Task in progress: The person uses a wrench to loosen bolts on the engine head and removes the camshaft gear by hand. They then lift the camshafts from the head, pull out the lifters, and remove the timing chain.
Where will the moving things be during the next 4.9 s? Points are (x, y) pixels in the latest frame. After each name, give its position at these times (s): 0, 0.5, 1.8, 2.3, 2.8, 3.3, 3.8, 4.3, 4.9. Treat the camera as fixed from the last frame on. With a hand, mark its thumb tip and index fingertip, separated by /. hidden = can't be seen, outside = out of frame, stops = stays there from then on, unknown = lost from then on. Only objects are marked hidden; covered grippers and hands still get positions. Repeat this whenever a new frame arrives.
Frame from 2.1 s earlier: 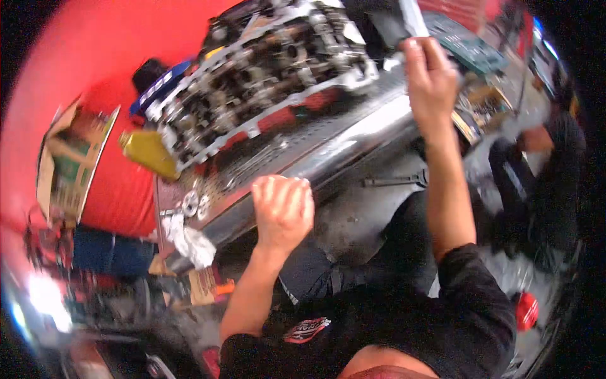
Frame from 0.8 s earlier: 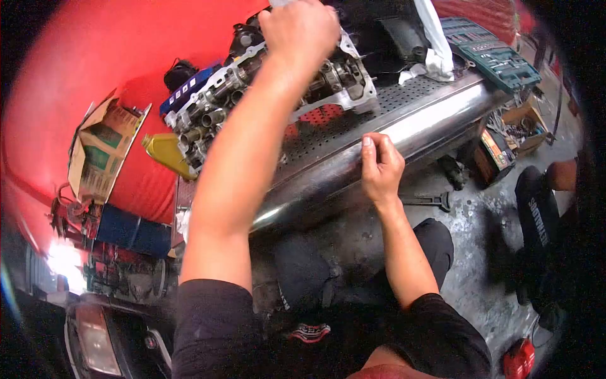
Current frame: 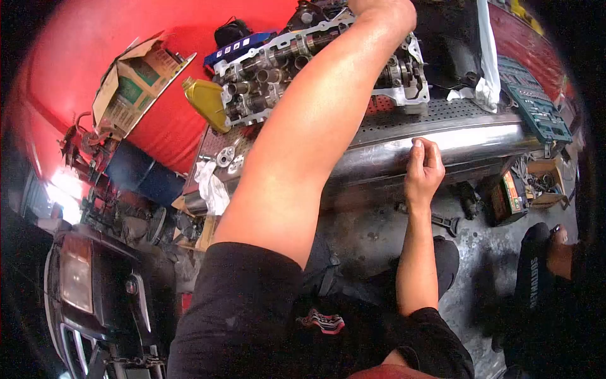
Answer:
left hand: (396, 6)/(392, 9) (396, 9)/(392, 13) (399, 19)/(393, 21) (418, 54)/(406, 42) (419, 70)/(414, 61) (417, 74)/(413, 66) (415, 75)/(411, 65) (414, 76)/(412, 70) (415, 68)/(412, 61)
right hand: (418, 141)/(415, 142) (420, 143)/(417, 144) (424, 144)/(419, 146) (426, 145)/(423, 146) (429, 143)/(424, 146) stops

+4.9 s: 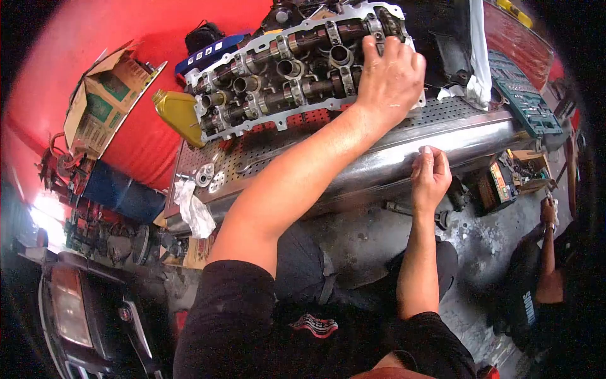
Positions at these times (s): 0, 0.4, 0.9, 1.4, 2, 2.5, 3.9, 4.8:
dark steel camshaft: (299, 92) (299, 92) (299, 92) (299, 92) (299, 92) (299, 92) (273, 100) (319, 88)
left hand: (412, 71)/(408, 62) (411, 71)/(408, 63) (410, 75)/(407, 68) (410, 79)/(407, 70) (412, 81)/(418, 75) (411, 75)/(407, 66) (228, 181)/(215, 168) (288, 38)/(277, 29)
right hand: (427, 148)/(419, 152) (426, 148)/(418, 150) (425, 148)/(419, 151) (425, 149)/(420, 152) (426, 147)/(422, 149) (430, 147)/(425, 149) (416, 80)/(412, 65) (419, 81)/(414, 69)

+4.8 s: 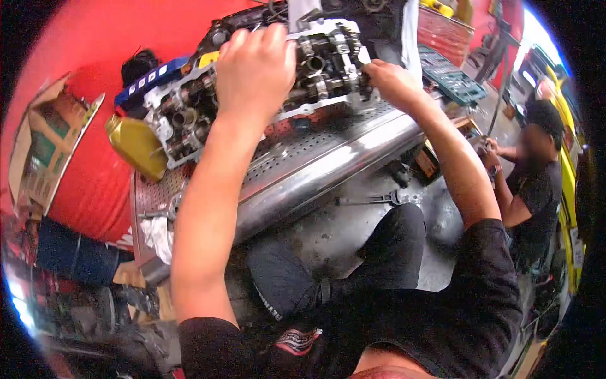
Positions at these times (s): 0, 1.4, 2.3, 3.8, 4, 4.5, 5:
dark steel camshaft: (298, 95) (254, 113) (277, 105) stops
left hand: (292, 47)/(279, 39) (363, 42)/(359, 40) (255, 176)/(255, 182) (261, 179)/(260, 185) stops
right hand: (372, 82)/(368, 73) (374, 70)/(374, 67) (373, 69)/(372, 74) (367, 67)/(375, 77) (368, 71)/(375, 76) (368, 68)/(376, 77) (368, 65)/(378, 78)

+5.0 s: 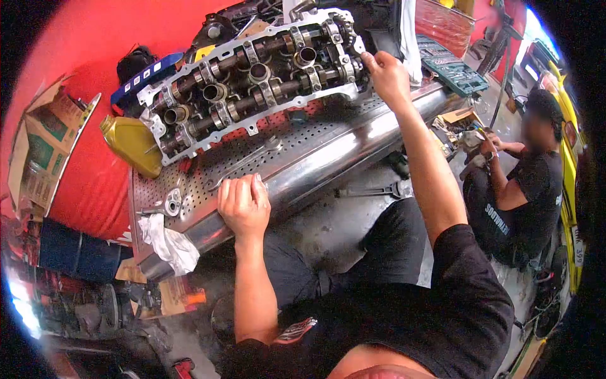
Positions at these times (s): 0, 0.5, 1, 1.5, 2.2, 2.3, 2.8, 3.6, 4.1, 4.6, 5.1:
dark steel camshaft: (268, 96) (256, 101) (260, 100) (271, 96) (270, 94) (270, 94) (269, 95) (212, 120) (229, 111) (221, 114) (248, 103)
left hand: (256, 176)/(254, 182) (257, 178)/(255, 183) (174, 129)/(164, 123) (188, 81)/(187, 76) (190, 83)/(188, 80) (190, 82)/(188, 80) (189, 78)/(178, 70) (324, 35)/(322, 32) (324, 30)/(322, 30) (343, 15)/(336, 8) (360, 29)/(357, 24)

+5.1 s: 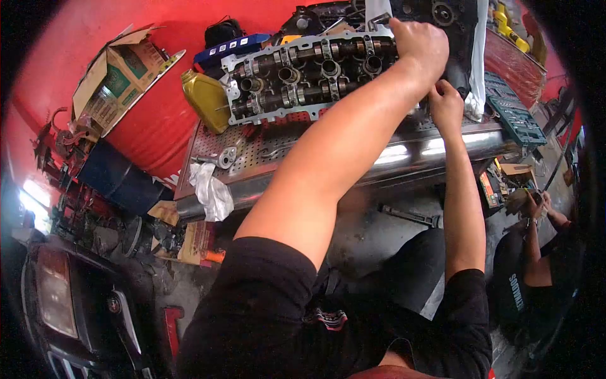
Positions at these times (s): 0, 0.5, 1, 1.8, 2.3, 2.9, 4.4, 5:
dark steel camshaft: (317, 93) (317, 92) (329, 90) stops
left hand: (426, 50)/(425, 45) (431, 86)/(427, 85) (349, 152)/(339, 160) (426, 88)/(422, 80) (425, 93)/(426, 85) (401, 152)/(407, 138) (431, 88)/(434, 83) (396, 96)/(389, 86)
right hand: (428, 81)/(432, 86) (429, 83)/(433, 85) (421, 78)/(435, 91) (434, 89)/(433, 85) (443, 71)/(443, 78) (409, 34)/(415, 41) (457, 119)/(469, 119) (443, 134)/(451, 129)

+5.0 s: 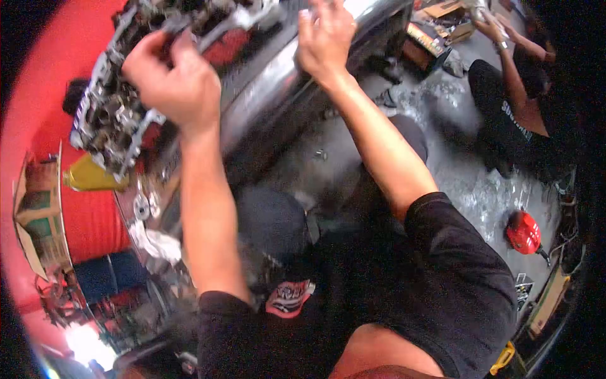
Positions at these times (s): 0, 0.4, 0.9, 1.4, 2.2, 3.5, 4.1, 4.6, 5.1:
crumpled white rag: (156, 244) (156, 244) (156, 244) (156, 244) (156, 244) (156, 244) (156, 244) (127, 254) (131, 240)
small metal camshaft cap: (176, 27) (263, 222) (284, 191) (295, 212) (283, 198) (296, 121) (154, 231) hidden hidden
left hand: (188, 37)/(166, 40) (266, 221)/(254, 213) (291, 191)/(286, 183) (302, 216)/(297, 207) (287, 201)/(283, 190) (310, 140)/(289, 121) (159, 233)/(147, 227) (133, 260)/(129, 256) (125, 238)/(118, 239)
right hand: (306, 18)/(315, 4) (397, 101)/(395, 89) (401, 205)/(402, 203) (396, 208)/(397, 206) (394, 188)/(394, 188) (310, 112)/(308, 112) (159, 236)/(148, 221) (127, 259)/(124, 251) (114, 234)/(121, 236)

